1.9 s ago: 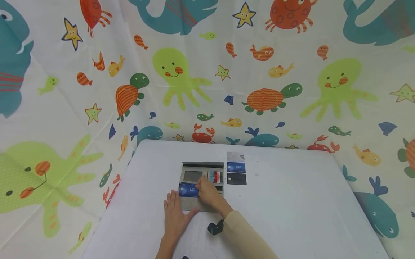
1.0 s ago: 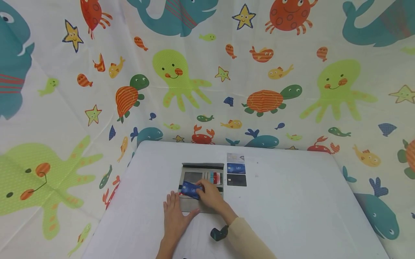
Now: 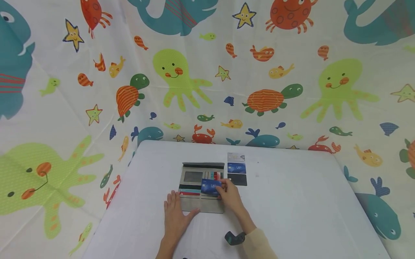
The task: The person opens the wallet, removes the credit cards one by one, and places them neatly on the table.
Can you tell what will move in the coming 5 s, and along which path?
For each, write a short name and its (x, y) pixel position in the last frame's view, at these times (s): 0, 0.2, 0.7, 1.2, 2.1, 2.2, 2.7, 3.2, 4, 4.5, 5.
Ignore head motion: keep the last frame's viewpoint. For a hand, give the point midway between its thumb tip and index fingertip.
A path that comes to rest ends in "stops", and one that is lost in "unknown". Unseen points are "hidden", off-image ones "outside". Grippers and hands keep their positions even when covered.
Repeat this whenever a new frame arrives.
blue credit card: (211, 187) (217, 186) (232, 187) (239, 191) stops
right hand: (214, 186) (221, 186) (236, 187) (244, 190) (243, 192) (243, 192) (244, 192) (244, 191) (226, 184) (212, 185) (200, 187)

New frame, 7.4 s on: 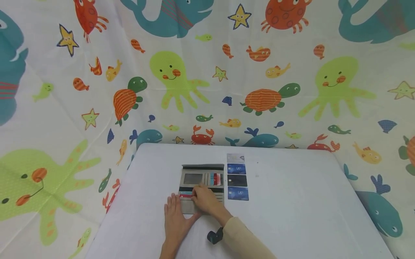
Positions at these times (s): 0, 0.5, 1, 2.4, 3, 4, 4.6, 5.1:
right hand: (188, 199) (189, 198) (189, 198) (191, 194) stops

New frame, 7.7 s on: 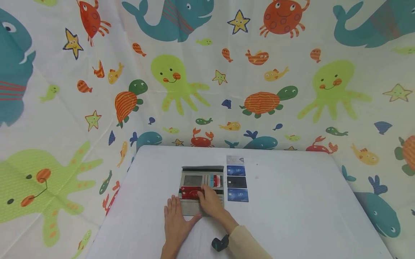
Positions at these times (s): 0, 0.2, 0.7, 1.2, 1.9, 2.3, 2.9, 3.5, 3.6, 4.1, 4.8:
red VIP card: (192, 193) (194, 192) (198, 192) (202, 190) (210, 190) (219, 192) (231, 196) (237, 205) (238, 206) stops
right hand: (194, 193) (195, 191) (199, 190) (204, 190) (213, 191) (223, 194) (236, 200) (242, 207) (243, 208) (244, 212) (245, 212)

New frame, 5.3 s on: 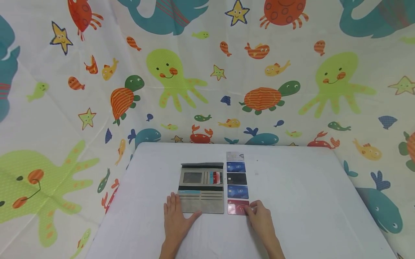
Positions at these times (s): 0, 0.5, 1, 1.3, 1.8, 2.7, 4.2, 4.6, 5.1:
right hand: (244, 208) (238, 202) (232, 197) (226, 193) (213, 189) (197, 188) (192, 194) stops

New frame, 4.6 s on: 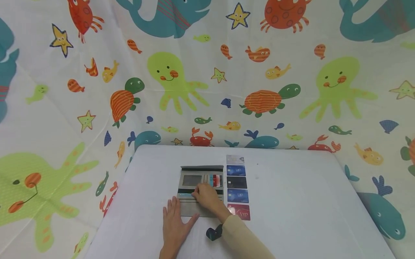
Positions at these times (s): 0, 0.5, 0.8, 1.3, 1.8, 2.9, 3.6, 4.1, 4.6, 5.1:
light blue credit card: (188, 195) (188, 195) (188, 194) (189, 193) (189, 192) (191, 188) (202, 183) (226, 169) (246, 160) (256, 160)
right hand: (190, 196) (190, 195) (191, 193) (191, 193) (191, 191) (192, 189) (205, 179) (229, 168) (251, 161) (261, 161)

